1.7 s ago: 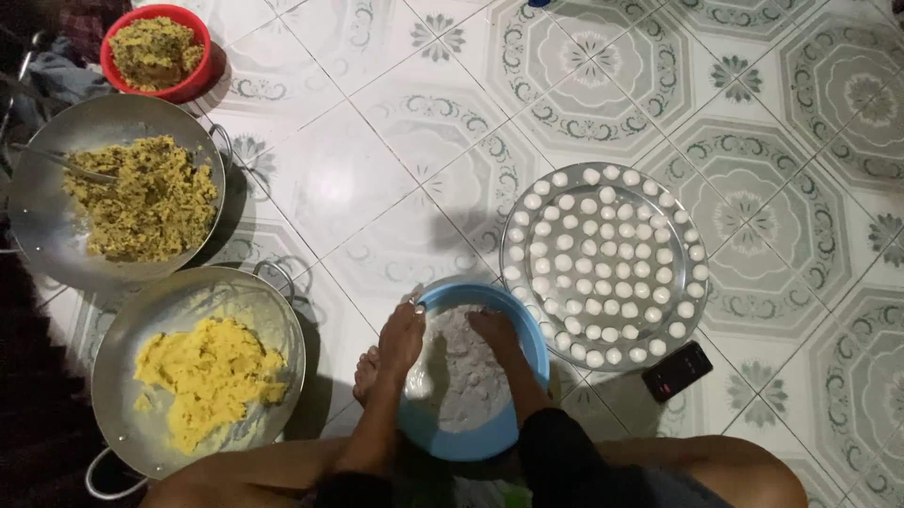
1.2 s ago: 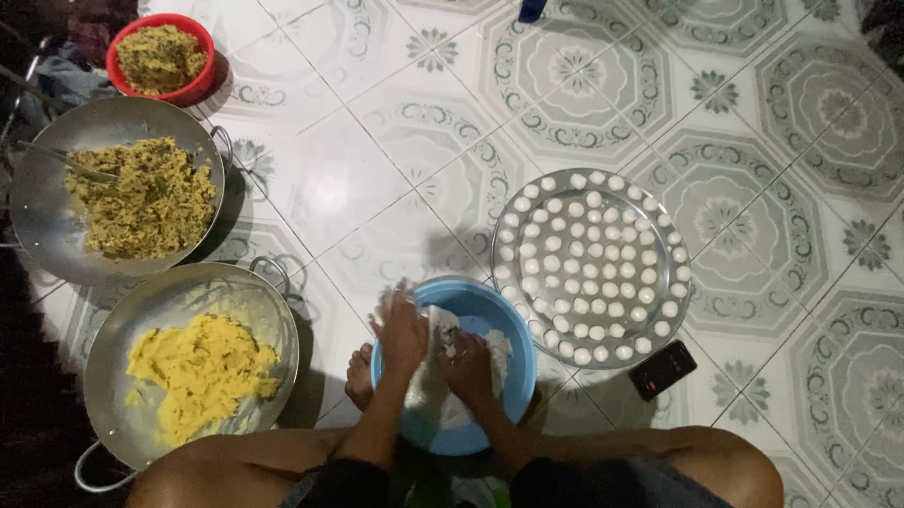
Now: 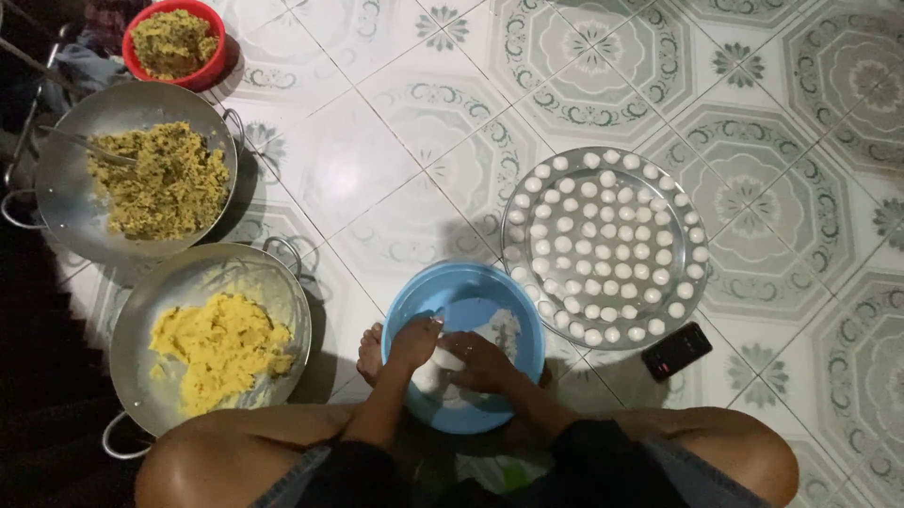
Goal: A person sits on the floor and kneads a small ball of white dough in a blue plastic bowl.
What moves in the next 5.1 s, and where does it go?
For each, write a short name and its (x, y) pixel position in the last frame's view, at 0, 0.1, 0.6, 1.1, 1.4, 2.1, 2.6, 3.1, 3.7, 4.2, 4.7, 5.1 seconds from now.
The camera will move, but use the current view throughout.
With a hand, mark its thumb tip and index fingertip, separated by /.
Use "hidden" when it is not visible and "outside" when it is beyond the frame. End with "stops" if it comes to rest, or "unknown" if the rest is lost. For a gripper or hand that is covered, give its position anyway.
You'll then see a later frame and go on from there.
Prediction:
white dough lump: (445, 367) (456, 378) (470, 376) (466, 364) (464, 358) (465, 359) (452, 352) (456, 364) (449, 377) (471, 382) (465, 374) (470, 370)
left hand: (439, 320)/(437, 326) (445, 330)/(441, 344) (459, 393)/(450, 344) (456, 375)/(453, 334) (461, 360)/(454, 319) (462, 372)/(461, 325) (461, 362)/(469, 307) (437, 346)/(434, 325) (443, 309)/(441, 313) (473, 393)/(458, 358) (456, 377)/(461, 340) (466, 384)/(461, 334)
right hand: (449, 374)/(442, 340) (461, 362)/(451, 347) (473, 381)/(475, 341) (472, 360)/(478, 333) (472, 349)/(479, 322) (465, 361)/(475, 323) (462, 357)/(484, 357) (432, 308)/(448, 305) (449, 369)/(450, 339) (471, 377)/(466, 343) (473, 366)/(467, 341) (470, 364)/(477, 331)

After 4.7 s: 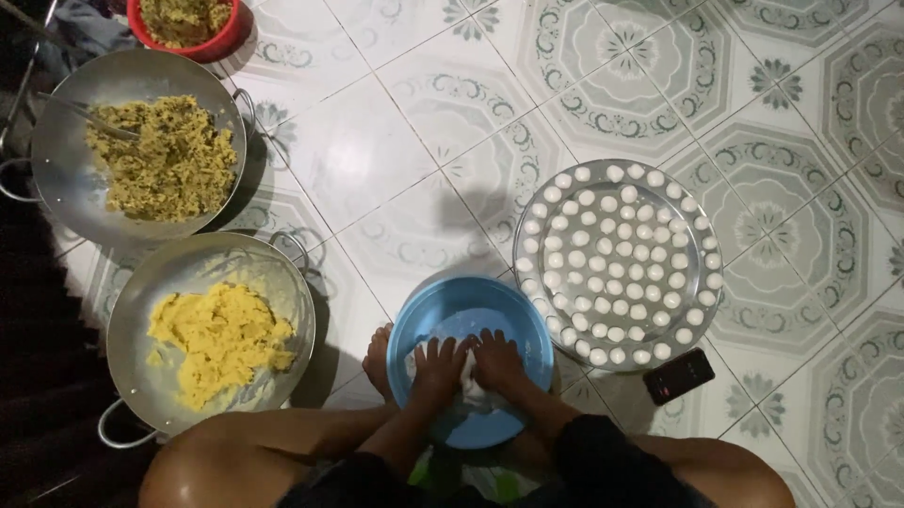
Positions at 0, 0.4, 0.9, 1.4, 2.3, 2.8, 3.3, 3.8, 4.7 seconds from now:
white dough lump: (466, 373) (472, 369) (466, 367) (468, 370) (453, 355) (463, 373) (454, 380) (466, 395) (462, 373)
left hand: (456, 375)/(466, 338) (467, 382)/(465, 331) (470, 391)/(466, 337) (461, 382)/(468, 332) (457, 349)/(476, 315) (445, 355)/(446, 329) (458, 308)/(455, 309) (473, 418)/(452, 377) (462, 382)/(461, 334)
right hand: (475, 365)/(470, 339) (472, 363)/(481, 329) (479, 377)/(484, 334) (481, 376)/(486, 323) (460, 384)/(492, 355) (449, 315)/(462, 315) (456, 365)/(454, 331) (464, 375)/(463, 358) (465, 371)/(469, 332)

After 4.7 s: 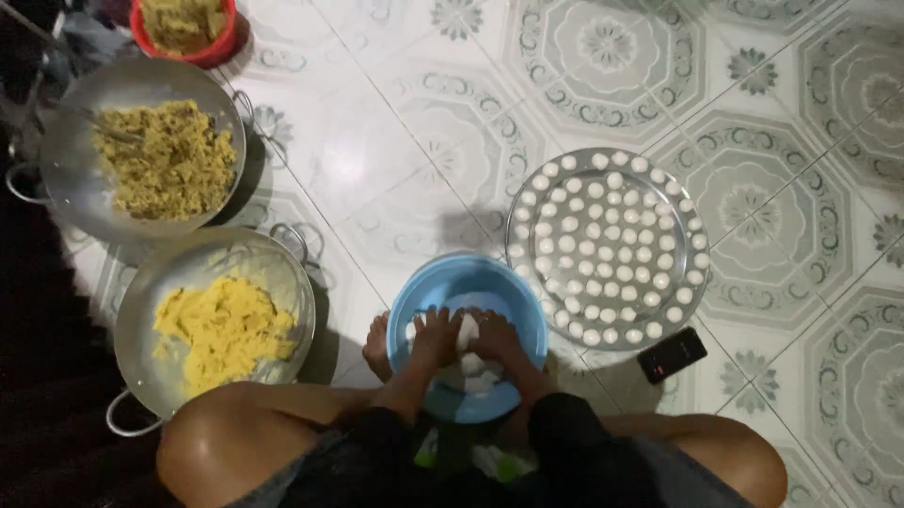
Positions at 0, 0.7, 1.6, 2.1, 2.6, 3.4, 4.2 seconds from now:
white dough lump: (463, 347) (463, 348) (459, 355) (449, 365) (462, 360) (460, 347) (456, 338)
left hand: (463, 356)/(461, 310) (464, 341)/(470, 304) (454, 332)/(450, 314) (451, 309)/(448, 313) (456, 380)/(459, 336) (461, 360)/(456, 312) (460, 331)/(483, 302)
right hand: (466, 344)/(469, 307) (480, 346)/(485, 307) (444, 294)/(462, 295) (459, 372)/(457, 336) (468, 379)/(463, 326) (468, 363)/(471, 308) (467, 347)/(493, 319)

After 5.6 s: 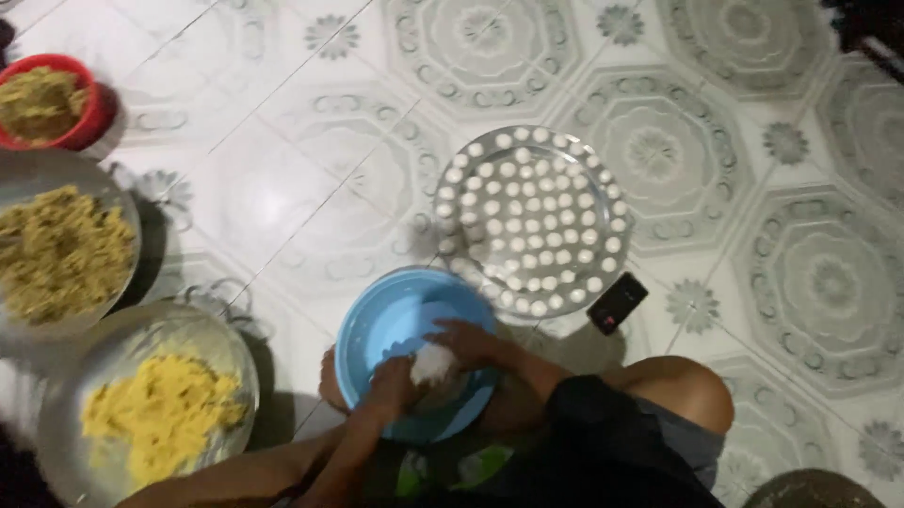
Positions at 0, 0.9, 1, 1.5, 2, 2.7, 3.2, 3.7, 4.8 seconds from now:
white dough lump: (432, 370) (420, 351) (422, 355) (430, 362) (429, 366) (413, 382) (438, 383) (428, 376) (415, 355)
left hand: (431, 379)/(413, 356) (408, 357)/(409, 318) (429, 371)/(407, 322) (427, 358)/(419, 320) (417, 346)/(410, 314) (391, 321)/(395, 327) (438, 404)/(423, 362) (420, 386)/(415, 340) (418, 344)/(422, 305)
right hand: (450, 379)/(430, 334) (426, 356)/(425, 310) (430, 360)/(426, 316) (434, 350)/(433, 316) (452, 340)/(471, 368) (410, 377)/(409, 352) (452, 400)/(429, 353) (434, 366)/(421, 336) (427, 353)/(444, 313)

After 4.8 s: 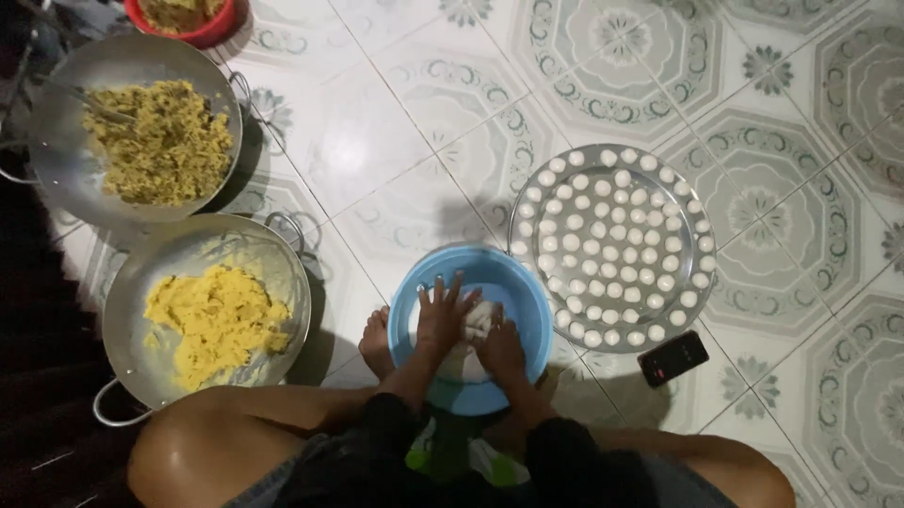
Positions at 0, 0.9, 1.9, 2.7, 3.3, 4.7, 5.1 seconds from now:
white dough lump: (458, 336) (455, 362) (460, 355) (462, 353) (465, 354) (471, 373) (464, 357)
left hand: (463, 326)/(478, 290) (457, 288)/(449, 285) (454, 346)/(460, 319) (464, 359)/(466, 313) (451, 346)/(442, 303) (457, 393)/(459, 348) (455, 364)/(457, 319)
right hand: (471, 337)/(498, 305) (454, 358)/(463, 329) (464, 350)/(468, 320) (483, 344)/(479, 311) (481, 297)/(486, 318) (484, 385)/(469, 341) (481, 351)/(471, 311)

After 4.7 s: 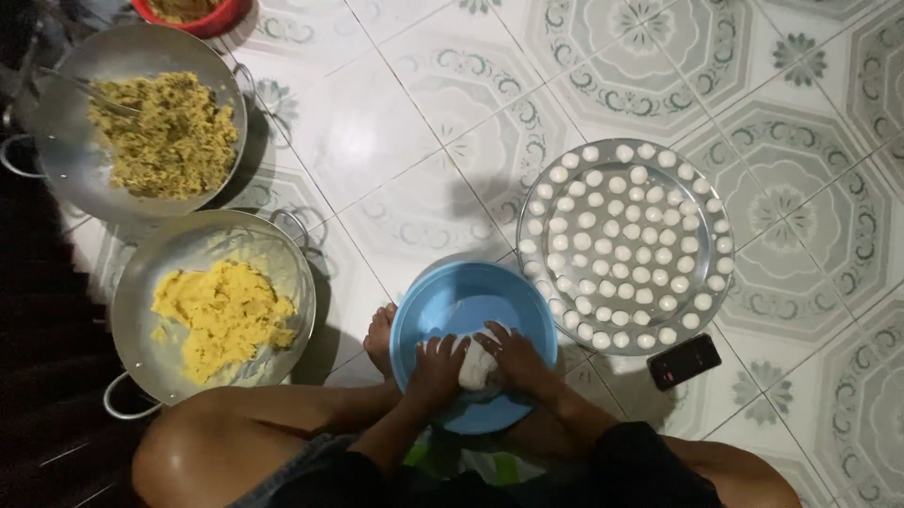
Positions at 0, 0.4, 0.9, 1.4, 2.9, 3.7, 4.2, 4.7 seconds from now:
white dough lump: (476, 365) (469, 349) (475, 353) (462, 337) (474, 375) (475, 354) (463, 350) (464, 365)
left hand: (461, 385)/(464, 340) (460, 355)/(463, 310) (471, 360)/(472, 314) (472, 324)/(485, 285) (461, 403)/(463, 353) (465, 363)/(464, 318) (466, 351)/(474, 306) (462, 329)/(459, 297)
right hand: (488, 378)/(475, 333) (487, 343)/(477, 303) (480, 351)/(482, 306) (490, 329)/(506, 308) (483, 387)/(478, 343) (487, 370)/(484, 318) (484, 342)/(491, 306) (478, 359)/(499, 376)

